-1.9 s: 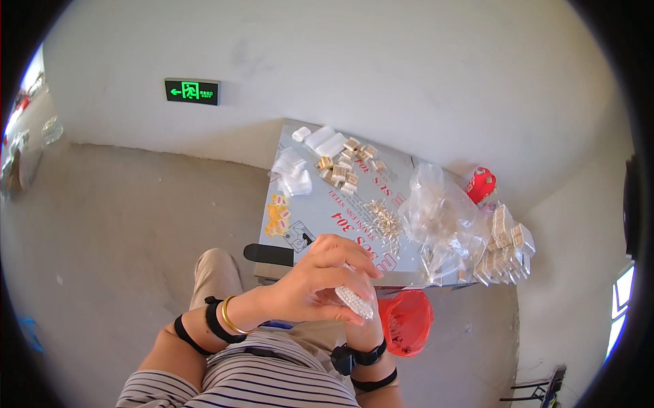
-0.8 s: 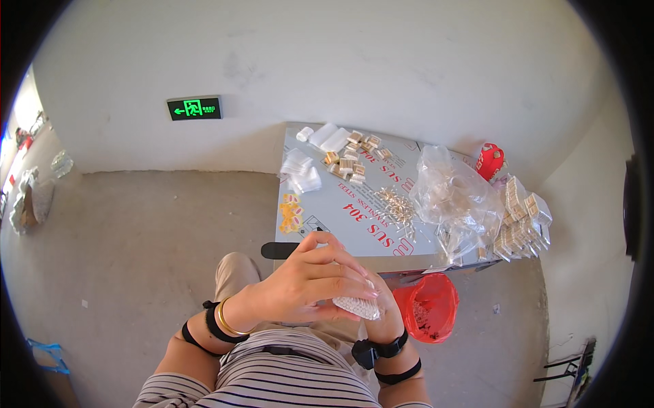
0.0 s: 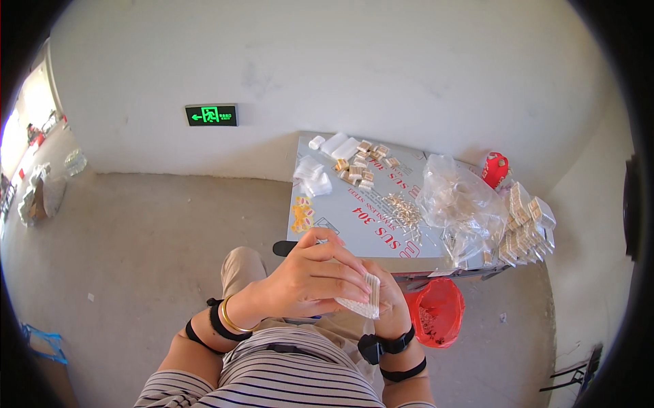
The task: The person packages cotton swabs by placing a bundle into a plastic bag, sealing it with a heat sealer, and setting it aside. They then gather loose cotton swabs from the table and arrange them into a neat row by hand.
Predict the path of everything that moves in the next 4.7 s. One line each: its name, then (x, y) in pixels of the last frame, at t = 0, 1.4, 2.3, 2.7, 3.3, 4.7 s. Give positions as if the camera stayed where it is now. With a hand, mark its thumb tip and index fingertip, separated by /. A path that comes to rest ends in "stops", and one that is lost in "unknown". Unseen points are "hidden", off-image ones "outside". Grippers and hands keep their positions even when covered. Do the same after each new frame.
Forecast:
clear packet of cotton swabs with yellow label: (361, 296) (323, 229) (328, 211) (350, 222) (369, 176) (370, 176)
left hand: (354, 307)/(364, 299) (322, 229)/(327, 236) (331, 233)/(333, 231) (325, 252)/(320, 251) (315, 258)/(313, 263) (315, 181)/(312, 181)
right hand: (359, 267)/(348, 264) (367, 242)/(371, 243) (342, 244)/(344, 237) (352, 243)/(353, 245) (373, 195)/(376, 199) (339, 238)/(344, 241)

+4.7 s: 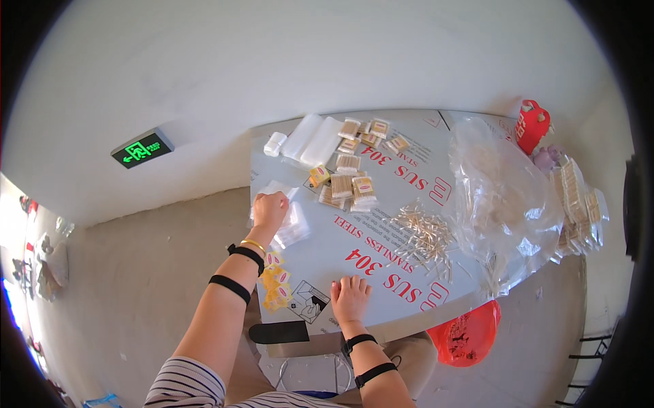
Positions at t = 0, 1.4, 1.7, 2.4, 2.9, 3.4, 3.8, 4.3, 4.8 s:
small empty clear plastic bag: (278, 192) (286, 344) (292, 356) (280, 355) (281, 354) (282, 357) (288, 359) (282, 361) (295, 368)
left hand: (287, 203)/(284, 202) (278, 354)/(285, 351) (277, 368)/(286, 367) (293, 366)/(285, 368) (291, 367)/(284, 368) (284, 369)/(282, 371) (283, 369)/(281, 373) (281, 359)/(282, 364) (273, 368)/(285, 360)
right hand: (336, 284)/(343, 286) (296, 338)/(291, 342) (306, 344)/(306, 347) (290, 362)/(293, 358) (290, 364)/(295, 362) (284, 374)/(291, 370) (294, 366)/(302, 365) (294, 373)/(292, 372) (320, 371)/(308, 368)

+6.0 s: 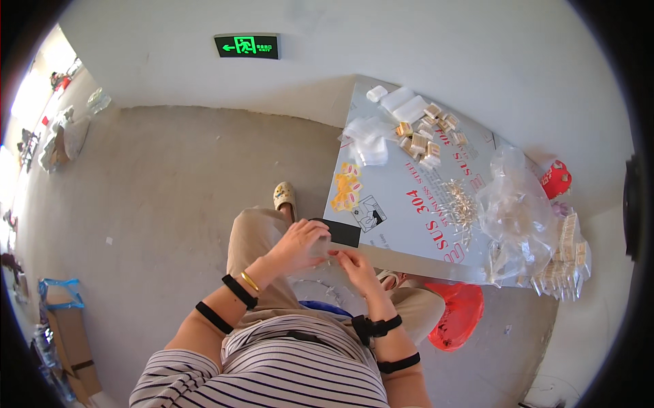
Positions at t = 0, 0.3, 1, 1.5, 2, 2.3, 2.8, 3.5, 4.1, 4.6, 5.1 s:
small empty clear plastic bag: (321, 247) (293, 226) (313, 230) (320, 234) (306, 227) (316, 228) stops
pile of loose cotton swabs: (460, 204) (460, 204) (460, 204) (460, 204) (460, 204) (460, 204) (457, 202) (431, 198) (417, 202) stops
left hand: (321, 261)/(328, 237) (294, 238)/(299, 218) (308, 243)/(318, 221) (320, 247)/(330, 223) (339, 249)/(340, 218) (366, 248)/(371, 222) (382, 232)/(390, 210) (378, 234)/(386, 209) (382, 234)/(391, 212) (383, 235)/(390, 215) (388, 235)/(389, 209)
right hand: (337, 255)/(330, 256) (344, 255)/(336, 259) (343, 256)/(337, 260) (343, 260)/(337, 264) (363, 251)/(357, 250) (423, 245)/(428, 241) (446, 208)/(462, 203) (396, 208)/(411, 194) (419, 239)/(427, 231) (402, 211)/(404, 206) (404, 204)/(403, 203)

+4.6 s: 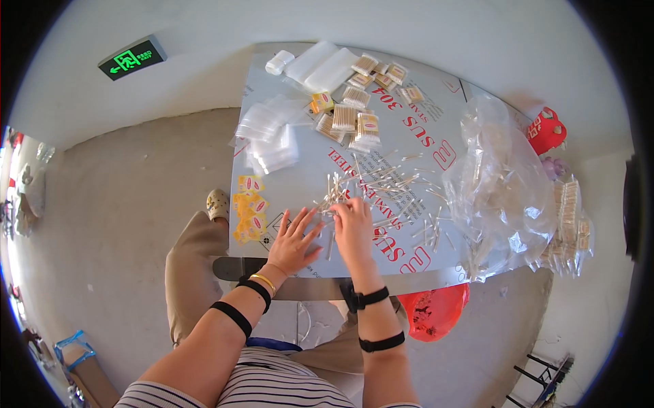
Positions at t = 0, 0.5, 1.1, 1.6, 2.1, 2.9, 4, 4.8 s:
single cotton swab: hidden (337, 212) (316, 256) (349, 258) (327, 248) (317, 256) hidden hidden
left hand: (318, 249)/(324, 224) (323, 251)/(319, 218) (306, 253)/(304, 249) (290, 313)/(293, 304) (310, 239)/(306, 232) (304, 254)/(301, 245) (293, 270)/(298, 259) (323, 227)/(327, 201)
right hand: (337, 218)/(337, 212) (336, 211)/(335, 210) (323, 258)/(323, 255) (348, 259)/(349, 256) (330, 251)/(338, 247) (325, 225)/(325, 221) (298, 228)/(300, 224) (434, 311)/(445, 302)

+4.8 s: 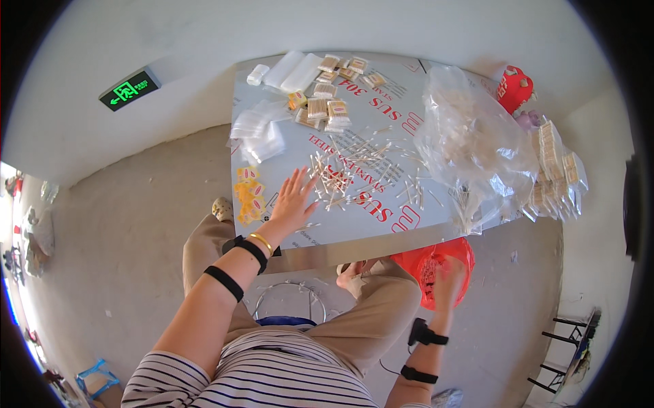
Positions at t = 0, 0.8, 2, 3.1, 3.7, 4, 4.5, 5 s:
pile of loose cotton swabs: (345, 173) (335, 163) (335, 163) (335, 163) (335, 163) (335, 163) (337, 170) (332, 178)
left hand: (314, 203)/(313, 179) (296, 217)/(298, 193) (290, 218)/(288, 208) (303, 206)/(304, 195) (299, 211)/(298, 204) (308, 205)/(305, 190) (300, 212)/(303, 207) (295, 237)/(293, 200)
right hand: (437, 267)/(445, 256) (334, 215)/(334, 212) (307, 207)/(305, 203) (369, 230)/(370, 220) (341, 215)/(334, 201) (353, 210)/(350, 201) (344, 207)/(343, 199) (340, 213)/(326, 202)

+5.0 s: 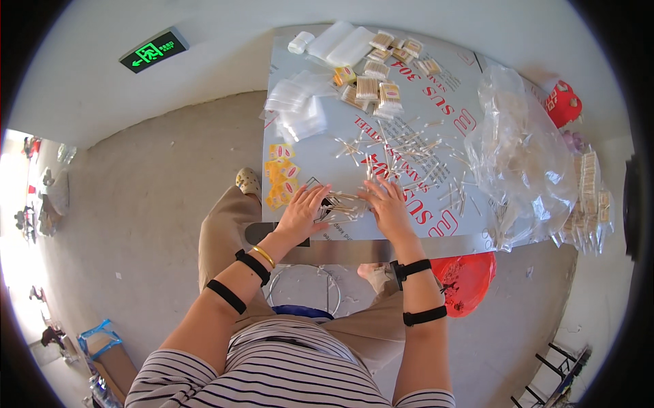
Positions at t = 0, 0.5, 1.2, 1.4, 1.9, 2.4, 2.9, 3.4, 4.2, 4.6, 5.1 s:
pile of loose cotton swabs: (380, 173) (382, 169) (387, 172) (390, 174) (394, 164) (399, 164) stops
few cotton swabs: hidden hidden hidden hidden hidden (359, 152) (398, 194) (392, 202) (377, 219) (381, 230) hidden
left hand: (325, 225)/(329, 187) (320, 212)/(326, 205) (357, 224)/(357, 185) (349, 241)/(355, 205) unknown
right hand: (376, 207)/(364, 194) (376, 199)/(377, 195) (355, 241)/(365, 217) (358, 227)/(371, 209) (352, 207)/(356, 185) (360, 160)/(359, 156) (407, 194)/(409, 191) (467, 243)/(469, 239) (394, 212)/(387, 210) (401, 232)/(395, 225) (456, 261)/(463, 253)

